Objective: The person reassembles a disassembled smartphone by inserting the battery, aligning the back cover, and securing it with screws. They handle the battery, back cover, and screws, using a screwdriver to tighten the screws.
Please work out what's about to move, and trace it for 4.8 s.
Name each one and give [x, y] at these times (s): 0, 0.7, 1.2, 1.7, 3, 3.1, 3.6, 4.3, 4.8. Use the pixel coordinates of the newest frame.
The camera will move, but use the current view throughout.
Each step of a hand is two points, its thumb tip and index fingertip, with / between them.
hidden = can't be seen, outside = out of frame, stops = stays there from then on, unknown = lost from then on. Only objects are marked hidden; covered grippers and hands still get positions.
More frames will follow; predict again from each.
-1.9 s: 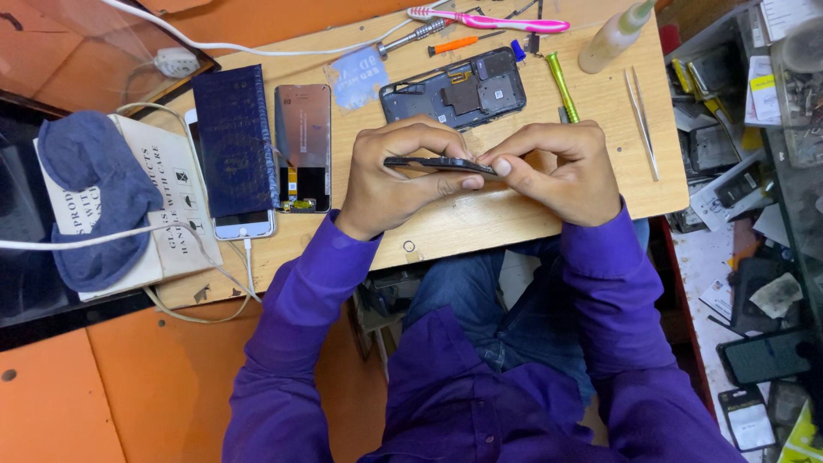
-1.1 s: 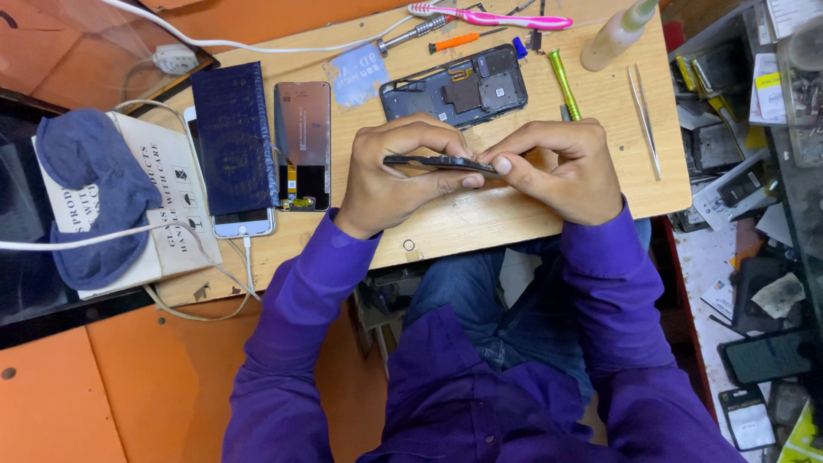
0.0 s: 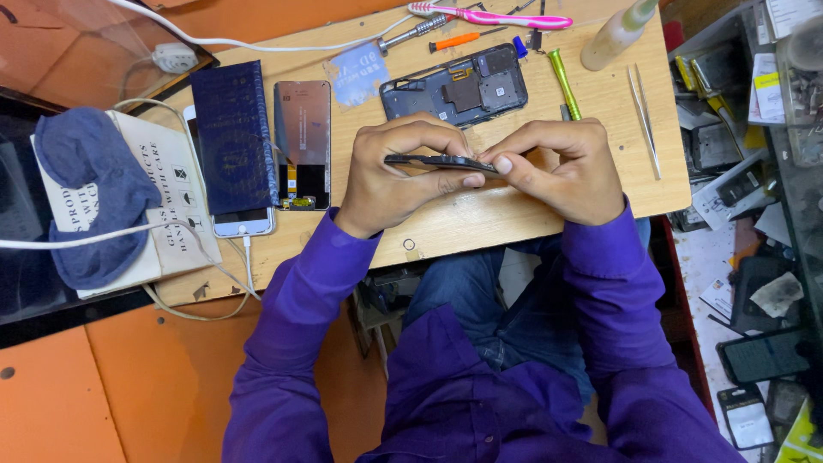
black smartphone with exposed back: [441, 162] [440, 162] [444, 166] [488, 179] [508, 175] [508, 175] [464, 147] [435, 142] [426, 141]
left hand: [476, 182]/[462, 156] [475, 182]/[461, 157] [478, 186]/[466, 159] [489, 188]/[494, 165] [476, 192]/[487, 182] [482, 192]/[487, 181] [462, 148]/[435, 130] [453, 122]/[438, 97] [433, 118]/[431, 95]
right hand: [499, 160]/[493, 155] [497, 161]/[492, 156] [500, 162]/[491, 151] [491, 163]/[500, 149] [495, 165]/[511, 150] [496, 164]/[511, 149] [470, 169]/[484, 152] [448, 175]/[453, 157] [474, 144]/[470, 144]

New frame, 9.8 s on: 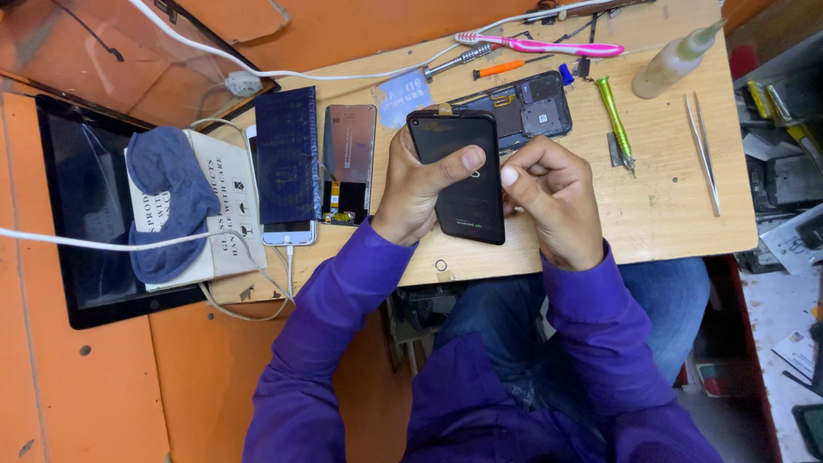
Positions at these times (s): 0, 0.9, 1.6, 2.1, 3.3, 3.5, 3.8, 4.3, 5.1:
black smartphone with exposed back: [460, 177] [479, 173] [487, 173] [486, 183] [509, 216] [509, 217] [510, 212] [508, 201] [528, 185]
left hand: [478, 155]/[466, 128] [489, 154]/[479, 120] [492, 162]/[491, 125] [498, 191]/[468, 152] [502, 200]/[487, 179] [505, 199]/[488, 175] [500, 197]/[484, 155] [507, 199]/[489, 135] [530, 199]/[579, 178]
right hand: [507, 172]/[508, 179] [500, 187]/[482, 140] [523, 181]/[488, 140] [520, 204]/[515, 178] [522, 244]/[509, 179] [521, 243]/[510, 181] [515, 249]/[506, 182] [521, 238]/[501, 180] [523, 218]/[514, 184]

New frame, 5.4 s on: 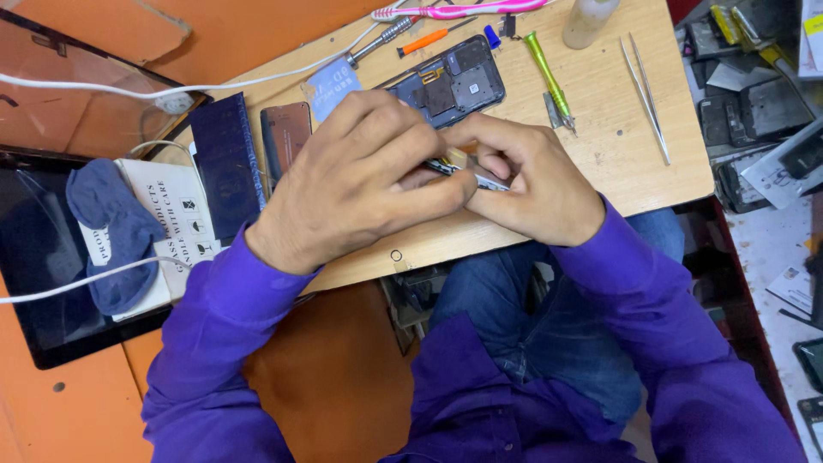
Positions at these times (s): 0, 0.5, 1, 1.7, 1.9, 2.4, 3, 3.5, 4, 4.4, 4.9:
black smartphone with exposed back: [450, 162] [435, 147] [431, 166] [433, 154] [428, 156] [423, 155] stops
left hand: [427, 183]/[447, 186] [428, 185]/[427, 160] [440, 167]/[430, 154] [435, 163]/[434, 139] [430, 159]/[429, 132] [429, 159]/[423, 133] [434, 156]/[432, 124] [434, 152]/[419, 131] [446, 159]/[413, 137] stops
right hand: [464, 195]/[442, 154] [451, 189]/[434, 131] [461, 197]/[486, 177] [463, 186]/[448, 163] [466, 183]/[450, 161] [461, 180]/[445, 157] [440, 188]/[411, 150] [451, 180]/[451, 164] [447, 182]/[462, 166] stops

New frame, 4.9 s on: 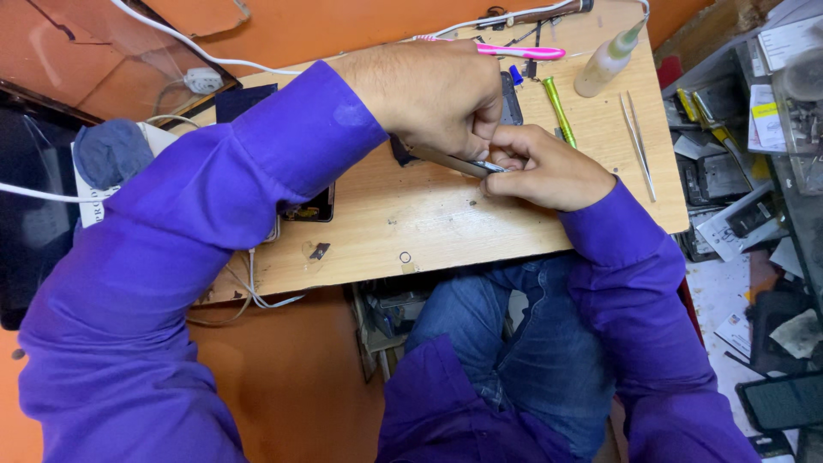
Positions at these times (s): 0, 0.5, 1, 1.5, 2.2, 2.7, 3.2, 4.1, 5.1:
right hand: [478, 186]/[488, 174] [485, 189]/[503, 176] [486, 189]/[508, 175] [487, 189]/[503, 176] [487, 187]/[496, 175] [488, 188]/[500, 177] [487, 188]/[500, 177] [488, 190]/[493, 180] [486, 191]/[492, 181]

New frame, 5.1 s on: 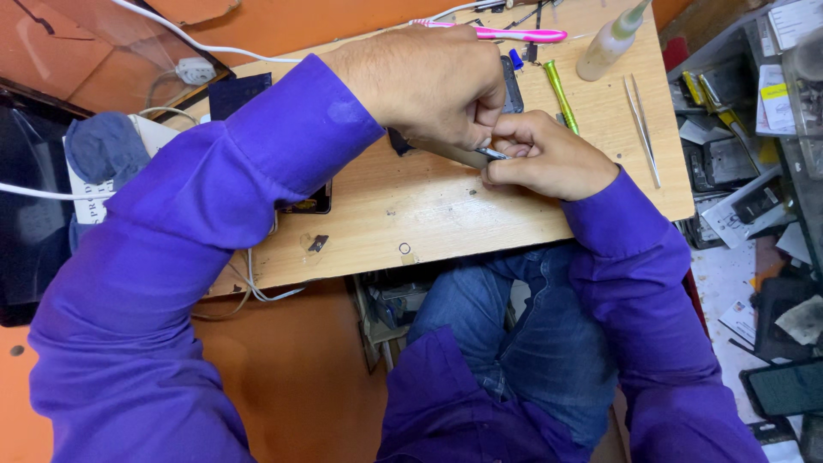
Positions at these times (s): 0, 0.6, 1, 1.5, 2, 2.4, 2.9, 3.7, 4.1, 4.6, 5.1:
black smartphone with exposed back: [464, 152] [464, 154] [481, 148] [509, 120] [500, 128] [498, 133] [487, 163] [490, 174] [488, 176] [491, 165] [488, 149]
left hand: [486, 143]/[466, 126] [483, 145]/[462, 126] [507, 110]/[494, 95] [501, 113]/[499, 59] [491, 119]/[495, 69] [489, 124]/[485, 74] [468, 148]/[469, 124] [435, 157]/[477, 138] [440, 161]/[471, 141] [476, 155]/[485, 127] [467, 131]/[471, 103]
right hand: [487, 179]/[493, 169] [486, 180]/[490, 168] [499, 166]/[472, 147] [531, 129]/[491, 105] [559, 98]/[484, 96] [545, 120]/[487, 106] [482, 216]/[489, 138] [475, 221]/[520, 139] [475, 223]/[516, 141] [478, 212]/[494, 131] [466, 198]/[488, 118]

